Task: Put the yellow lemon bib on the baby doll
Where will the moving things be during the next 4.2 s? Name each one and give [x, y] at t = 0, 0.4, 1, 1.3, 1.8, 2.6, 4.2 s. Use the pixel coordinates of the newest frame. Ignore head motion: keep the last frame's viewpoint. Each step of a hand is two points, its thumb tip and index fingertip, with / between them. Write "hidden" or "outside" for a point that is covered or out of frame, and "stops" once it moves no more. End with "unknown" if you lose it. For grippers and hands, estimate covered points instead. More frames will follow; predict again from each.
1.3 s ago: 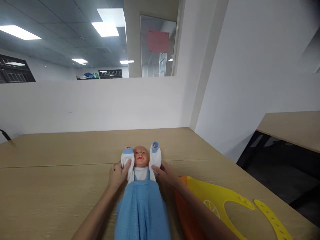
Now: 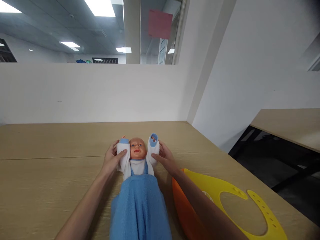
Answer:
baby doll in blue overalls: [139, 185] [139, 186] [140, 187] [139, 190] [139, 192] stops
left hand: [127, 149]/[121, 140] [131, 157]/[128, 142] [125, 172]/[124, 154] [120, 187]/[124, 174] [119, 189]/[121, 174] [115, 209]/[121, 199] [112, 203]/[118, 195]
right hand: [153, 155]/[153, 141] [154, 155]/[153, 150] [158, 175]/[155, 164] [161, 185]/[155, 182] [166, 195]/[154, 178] [168, 200]/[154, 184] [165, 196]/[159, 177]

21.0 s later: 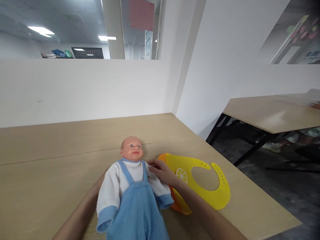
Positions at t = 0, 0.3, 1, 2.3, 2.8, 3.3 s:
baby doll in blue overalls: [138, 199] [132, 199] [132, 204] [132, 201] stops
right hand: [150, 168]/[146, 166] [151, 171]/[148, 169] [162, 215]/[157, 201] [147, 197]/[143, 182] [146, 196]/[142, 181] unknown

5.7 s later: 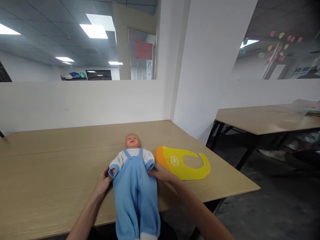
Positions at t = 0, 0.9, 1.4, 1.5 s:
right hand: [148, 172]/[144, 166] [146, 165]/[145, 165] unknown

